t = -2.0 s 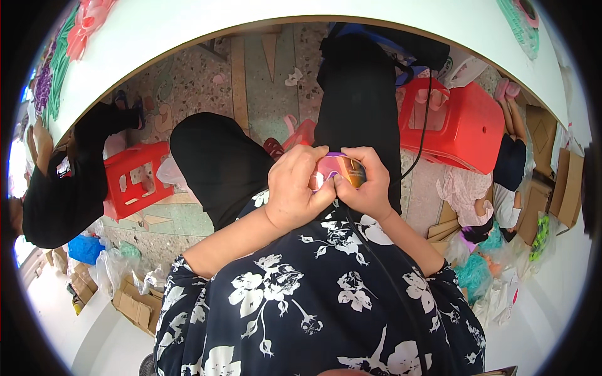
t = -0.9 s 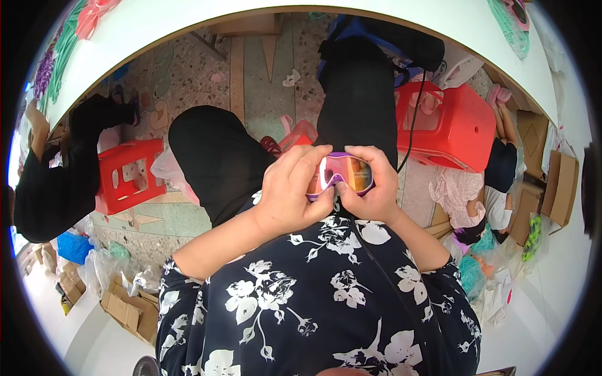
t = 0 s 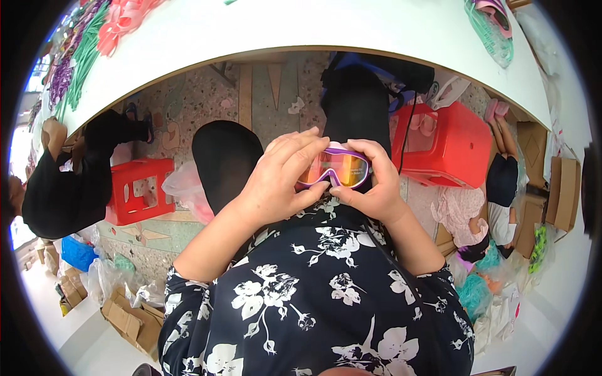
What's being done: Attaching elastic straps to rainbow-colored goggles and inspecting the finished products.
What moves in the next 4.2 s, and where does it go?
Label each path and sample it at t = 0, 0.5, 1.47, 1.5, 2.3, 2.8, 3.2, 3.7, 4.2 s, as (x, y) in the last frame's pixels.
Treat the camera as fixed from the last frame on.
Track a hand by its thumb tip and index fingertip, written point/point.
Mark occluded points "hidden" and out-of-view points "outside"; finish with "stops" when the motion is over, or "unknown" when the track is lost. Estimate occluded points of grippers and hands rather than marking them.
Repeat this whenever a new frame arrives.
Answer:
purple and pink goggles with green strap: (332, 167) (328, 175) (334, 174) (341, 177) (496, 31) (487, 23) (493, 31) (496, 47) (495, 47)
left hand: (320, 182)/(328, 141) (313, 194)/(319, 157) (354, 187)/(385, 154) (355, 185)/(387, 150) (295, 136)/(298, 114) (306, 147)/(310, 128) (309, 150)/(314, 133) (312, 153)/(318, 138) (314, 153)/(320, 141)
right hand: (333, 191)/(351, 145) (330, 207)/(345, 160) (338, 147)/(325, 130) (340, 148)/(327, 130) (516, 47)/(516, 45) (503, 37)/(505, 36) (514, 47)/(519, 44) (521, 62)/(531, 61) (517, 56)/(525, 54)

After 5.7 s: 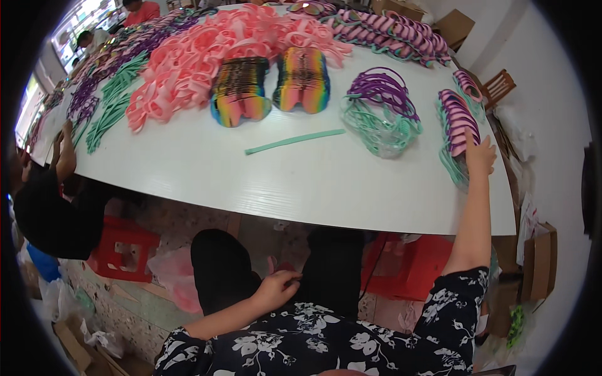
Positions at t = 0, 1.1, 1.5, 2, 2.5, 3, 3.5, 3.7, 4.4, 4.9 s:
rainbow mirrored lens: hidden (253, 126) (306, 225) (291, 270) (293, 270) (276, 242) (281, 292) (283, 295) (296, 281) (297, 264)
pink silicone goggle gasket: hidden (161, 104) (166, 117) (159, 145) (215, 199) (243, 245) (250, 290) (255, 286) (265, 282) (279, 266)
left hand: (297, 285)/(298, 276) (167, 118)/(165, 119) (176, 131)/(174, 130) (164, 162)/(162, 157) (203, 223)/(206, 217) (246, 285)/(246, 281) (245, 285)/(235, 272) (247, 277)/(241, 261) (231, 253)/(233, 252) (252, 252)/(244, 227)
right hand: (466, 129)/(487, 135) (266, 136)/(266, 109) (307, 234)/(311, 210) (297, 279)/(302, 258) (296, 288)/(296, 265) (281, 249)/(260, 229) (284, 298)/(266, 273) (287, 303)/(269, 277) (301, 285)/(278, 268) (302, 270)/(290, 252)

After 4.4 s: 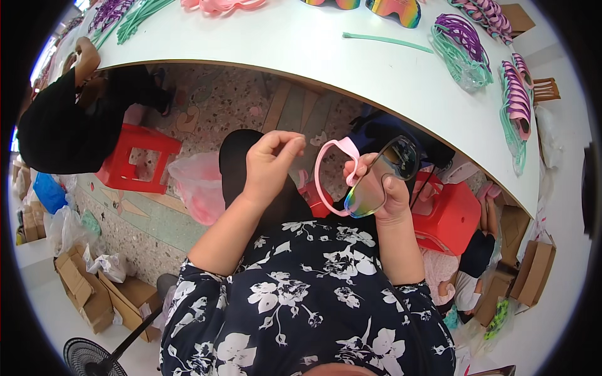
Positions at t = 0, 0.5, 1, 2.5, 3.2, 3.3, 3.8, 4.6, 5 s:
rainbow mirrored lens: (382, 177) (378, 162) (383, 160) (349, 179) (347, 189) (347, 190) (338, 192) (331, 195) (331, 207)
pink silicone goggle gasket: (344, 174) (357, 161) (346, 158) (337, 168) (334, 180) (333, 181) (326, 188) (324, 191) (327, 209)
left hand: (298, 141)/(299, 140) (306, 153)/(304, 123) (323, 167)/(330, 161) (329, 151)/(335, 156) (325, 187)/(338, 165) (328, 194)/(338, 163) (334, 219)/(341, 172) (331, 221)/(340, 177) (323, 237)/(335, 187)
right hand: (389, 182)/(361, 161) (385, 169)/(370, 149) (389, 165)/(377, 149) (352, 194)/(368, 173) (351, 202)/(367, 181) (350, 203)/(365, 182) (342, 207)/(356, 183) (342, 208)/(352, 187) (354, 211)/(346, 187)

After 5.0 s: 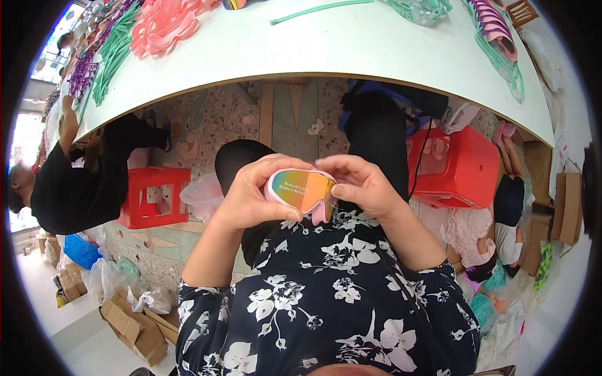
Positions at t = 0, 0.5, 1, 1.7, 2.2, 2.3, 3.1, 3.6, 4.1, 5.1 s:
rainbow mirrored lens: (307, 191) (309, 188) (311, 174) (312, 180) (304, 187) (306, 188) (302, 171) (307, 166) (302, 181) (321, 182)
pink silicone goggle gasket: (303, 194) (306, 191) (306, 184) (305, 189) (300, 193) (302, 194) (297, 181) (302, 175) (308, 190) (320, 187)
left hand: (303, 223)/(305, 170) (301, 212)/(304, 164) (308, 191)/(310, 160) (304, 202)/(308, 164) (292, 204)/(296, 163) (291, 202)/(296, 163) (303, 184)/(303, 156) (308, 181)/(307, 152) (298, 195)/(290, 166) (315, 187)/(312, 159)
right hand: (332, 189)/(319, 166) (334, 182)/(327, 175) (334, 177)/(329, 172) (333, 171)/(325, 169) (328, 177)/(321, 174) (330, 182)/(324, 178) (319, 203)/(314, 162) (324, 199)/(327, 169) (322, 203)/(319, 172) (355, 154)/(327, 155)

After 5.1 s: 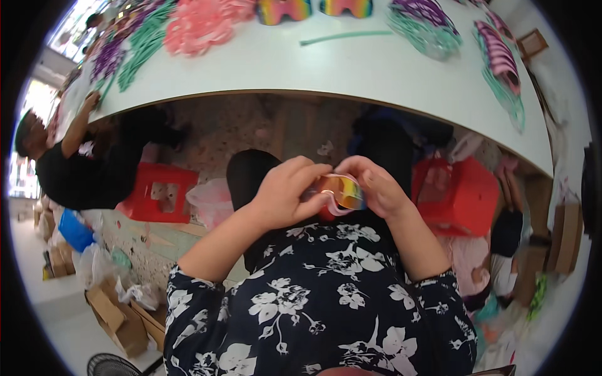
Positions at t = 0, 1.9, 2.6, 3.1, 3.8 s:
rainbow mirrored lens: (332, 193) (332, 189) (328, 190) (332, 182) (337, 172)
pink silicone goggle gasket: (330, 197) (329, 194) (327, 197) (330, 187) (336, 178)
left hand: (326, 197)/(326, 172) (318, 194)/(316, 174) (316, 197)/(313, 177) (319, 192)/(313, 167) (328, 183)/(317, 163)
right hand: (365, 171)/(340, 171) (370, 184)/(356, 177) (370, 190)/(353, 181) (370, 187)/(356, 172) (372, 189)/(361, 164)

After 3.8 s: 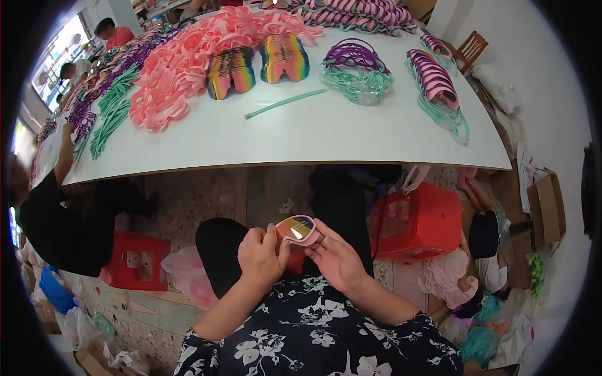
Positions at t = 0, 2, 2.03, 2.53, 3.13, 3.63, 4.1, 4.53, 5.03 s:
rainbow mirrored lens: (291, 230) (301, 236) (300, 236) (301, 250) (300, 248) (301, 254) (311, 229) (295, 230) (292, 239)
pink silicone goggle gasket: (291, 236) (299, 238) (298, 238) (301, 254) (299, 251) (298, 253) (305, 233) (288, 234) (285, 242)
left hand: (285, 241)/(272, 225) (303, 252)/(286, 229) (299, 250)/(284, 227) (296, 258)/(290, 241) (297, 259)/(291, 237) (293, 246)/(291, 237) (253, 214)/(259, 213) (295, 232)/(299, 221) (303, 249)/(303, 243)
right hand: (324, 239)/(312, 219) (304, 237)/(297, 233) (303, 240)/(295, 238) (313, 270)/(306, 231) (300, 253)/(302, 233) (298, 259)/(302, 240) (312, 241)/(321, 224) (295, 249)/(304, 223) (326, 118)/(322, 115)

